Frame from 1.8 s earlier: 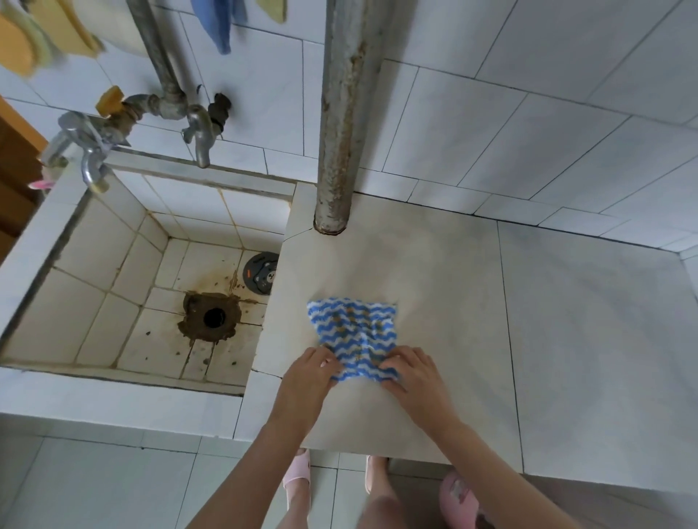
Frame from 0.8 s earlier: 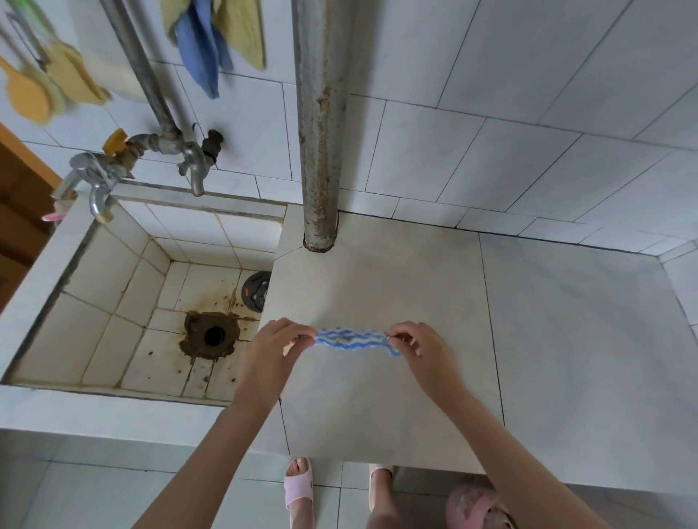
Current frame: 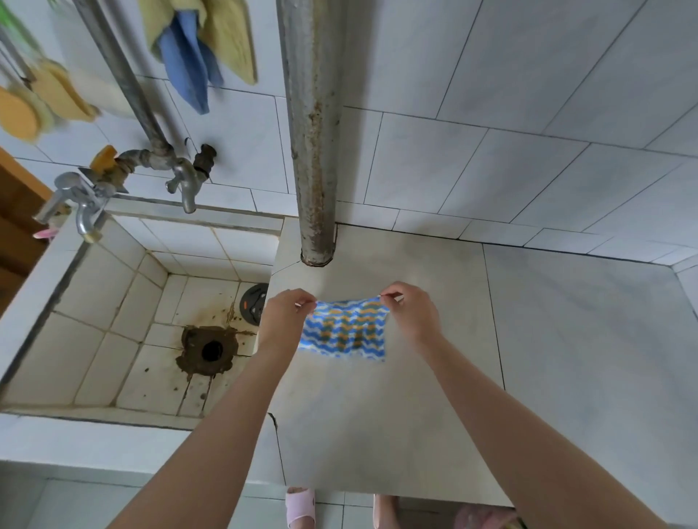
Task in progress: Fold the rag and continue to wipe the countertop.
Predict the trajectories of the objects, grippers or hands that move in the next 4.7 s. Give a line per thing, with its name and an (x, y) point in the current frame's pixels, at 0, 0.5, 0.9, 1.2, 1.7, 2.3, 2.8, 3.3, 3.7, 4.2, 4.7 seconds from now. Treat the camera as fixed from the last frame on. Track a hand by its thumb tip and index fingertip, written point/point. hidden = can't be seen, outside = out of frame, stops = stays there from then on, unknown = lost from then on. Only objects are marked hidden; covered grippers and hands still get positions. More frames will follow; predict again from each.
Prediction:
blue and white wavy-striped rag: (346, 326) (343, 340) (341, 340) (340, 354) (316, 380) (308, 373) (264, 422) (329, 365) (280, 404) (327, 366) (255, 457)
left hand: (309, 303)/(313, 303) (304, 351)/(309, 349) (323, 374)/(331, 353) (321, 375)/(331, 367) (246, 417)/(254, 392) (196, 456)/(177, 428) (200, 452)/(161, 428) stops
right hand: (384, 298)/(379, 298) (377, 353)/(374, 353) (358, 346)/(357, 335) (356, 333)/(360, 317) (288, 381)/(318, 343) (277, 378)/(297, 322) (241, 427)/(255, 384) (309, 358)/(320, 327) (258, 402)/(263, 369) (315, 364)/(312, 337) (252, 482)/(225, 454)

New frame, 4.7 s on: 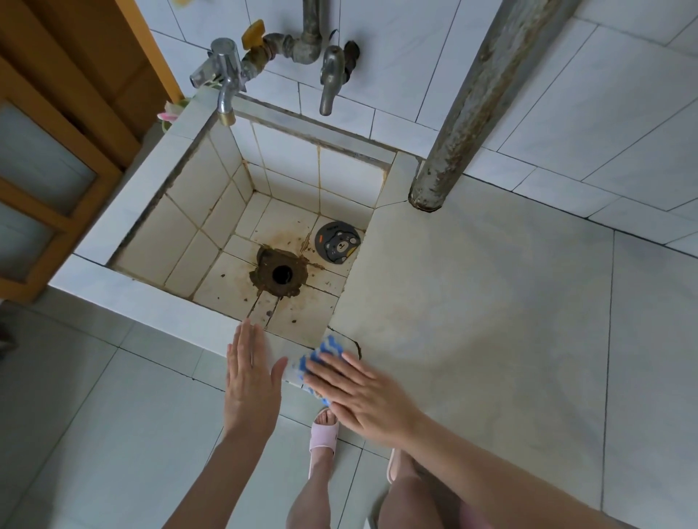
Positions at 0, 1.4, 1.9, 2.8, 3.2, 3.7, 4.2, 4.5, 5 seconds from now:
blue and white wavy-striped rag: (337, 378) (452, 267) (393, 247) (393, 240) (456, 250) (424, 262) (462, 221) (463, 211) (555, 258)
left hand: (285, 355)/(252, 321) (340, 338)/(336, 311) (342, 347)/(348, 317) (364, 338)/(365, 307) (373, 311)/(371, 297) (380, 310)/(379, 285) (398, 294)/(394, 272) (403, 288)/(403, 263) (409, 285)/(405, 258)
right hand: (330, 400)/(310, 367) (444, 264)/(447, 240) (382, 240)/(377, 213) (384, 231)/(380, 209) (450, 247)/(453, 229) (416, 254)/(408, 233) (453, 207)/(457, 186) (456, 199)/(455, 174) (551, 247)/(565, 227)

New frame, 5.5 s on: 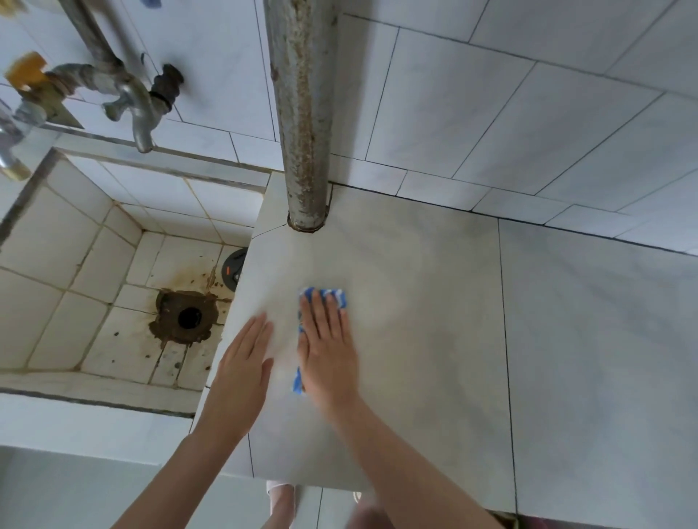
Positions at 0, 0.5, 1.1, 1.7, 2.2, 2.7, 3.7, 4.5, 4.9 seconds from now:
blue and white wavy-striped rag: (321, 339) (452, 352) (348, 364) (333, 308) (425, 361) (355, 409) (425, 410) (345, 380) (264, 379)
left hand: (269, 356)/(265, 323) (265, 370)/(265, 331) (256, 380)/(260, 344) (254, 383)/(254, 349) (252, 394)/(246, 355) (250, 398)/(246, 355) (248, 401)/(245, 357) (192, 435)/(208, 391) (195, 435)/(210, 391)
right hand: (307, 329)/(309, 298) (449, 339)/(455, 318) (323, 357)/(329, 325) (305, 300)/(312, 278) (400, 346)/(410, 318) (324, 406)/(327, 367) (405, 394)/(425, 363) (327, 369)/(334, 339) (234, 382)/(236, 346)

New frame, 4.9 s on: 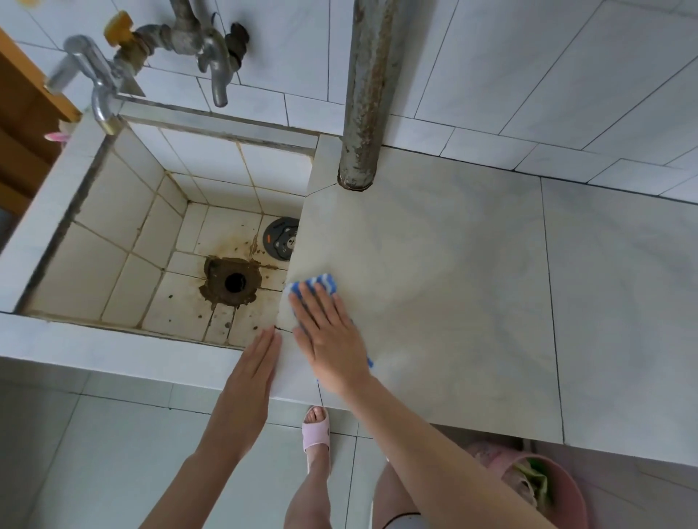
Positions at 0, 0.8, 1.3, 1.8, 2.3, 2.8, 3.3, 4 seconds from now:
blue and white wavy-striped rag: (326, 322) (405, 379) (544, 387) (477, 362) (596, 323) (478, 289) (630, 292) (548, 231)
left hand: (270, 366)/(278, 332) (335, 342)/(340, 310) (381, 337)/(380, 304) (420, 341)/(402, 303) (423, 334)/(410, 296) (434, 310)/(417, 280) (453, 282)/(433, 254) (448, 282)/(433, 255)
right hand: (300, 323)/(299, 293) (384, 372)/(396, 339) (524, 372)/(535, 342) (456, 346)/(463, 316) (580, 310)/(586, 286) (459, 280)/(453, 257) (614, 276)/(626, 259) (536, 217)/(534, 198)

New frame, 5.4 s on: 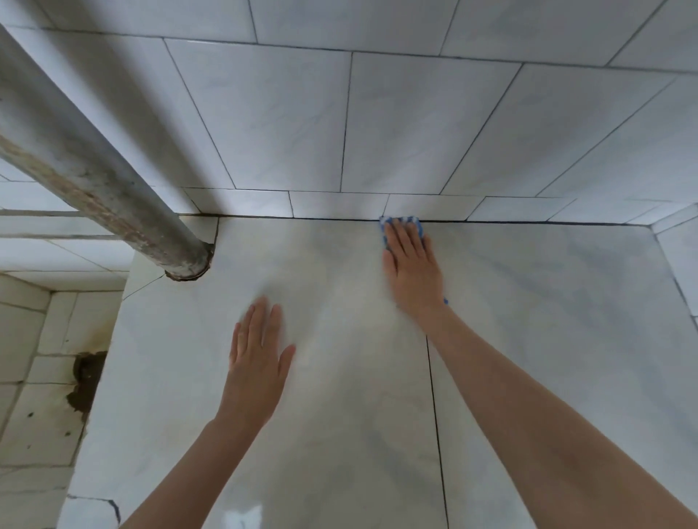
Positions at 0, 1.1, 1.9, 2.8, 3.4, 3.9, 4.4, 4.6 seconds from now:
blue and white wavy-striped rag: (411, 261) (487, 376) (491, 360) (527, 313) (602, 276) (447, 260) (560, 259) (609, 262)
left hand: (291, 341)/(275, 306) (394, 366)/(372, 330) (420, 359)/(405, 320) (435, 339)/(422, 306) (438, 336)/(427, 301) (444, 332)/(425, 302) stops
right hand: (390, 252)/(391, 222) (462, 371)/(457, 334) (464, 355)/(460, 321) (502, 302)/(499, 277) (586, 259)/(592, 238) (427, 258)/(415, 232) (544, 251)/(530, 227) (594, 248)/(594, 223)

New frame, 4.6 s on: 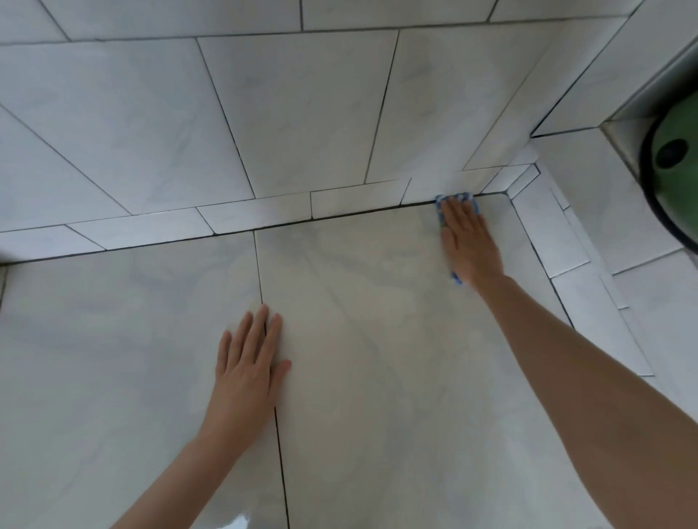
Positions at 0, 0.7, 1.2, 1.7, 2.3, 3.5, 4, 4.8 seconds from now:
blue and white wavy-striped rag: (466, 237) (524, 274) (543, 340) (378, 403) (544, 430) (609, 475) (603, 500) outside
left hand: (284, 352)/(274, 317) (285, 353)/(274, 316) (280, 378)/(272, 339) (272, 416)/(261, 375) (280, 466)/(270, 417) (282, 506)/(270, 446) (283, 508)/(270, 445) (262, 516)/(256, 451)
right hand: (447, 225)/(449, 198) (512, 265)/(524, 240) (524, 332)/(544, 307) (350, 397)/(346, 356) (522, 420)/(535, 391) (597, 470)/(610, 432) (580, 467)/(639, 478) outside/(346, 501)

